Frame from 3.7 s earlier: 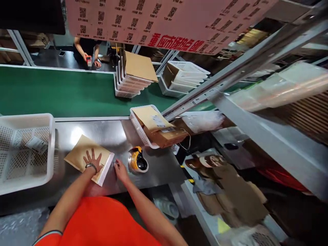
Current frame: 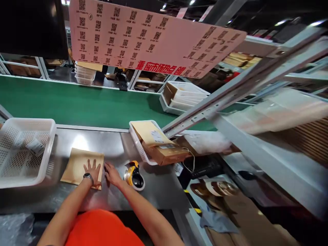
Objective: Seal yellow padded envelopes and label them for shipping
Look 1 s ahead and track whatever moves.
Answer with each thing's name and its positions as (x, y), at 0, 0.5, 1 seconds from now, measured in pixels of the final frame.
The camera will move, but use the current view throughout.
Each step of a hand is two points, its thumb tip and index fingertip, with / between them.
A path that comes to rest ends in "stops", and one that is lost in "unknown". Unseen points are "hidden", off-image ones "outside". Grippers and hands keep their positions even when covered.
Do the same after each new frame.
left hand: (101, 185)/(100, 166) (105, 191)/(101, 167) (76, 152)/(77, 146)
right hand: (107, 175)/(103, 165) (101, 172)/(100, 156) (103, 174)/(107, 161)

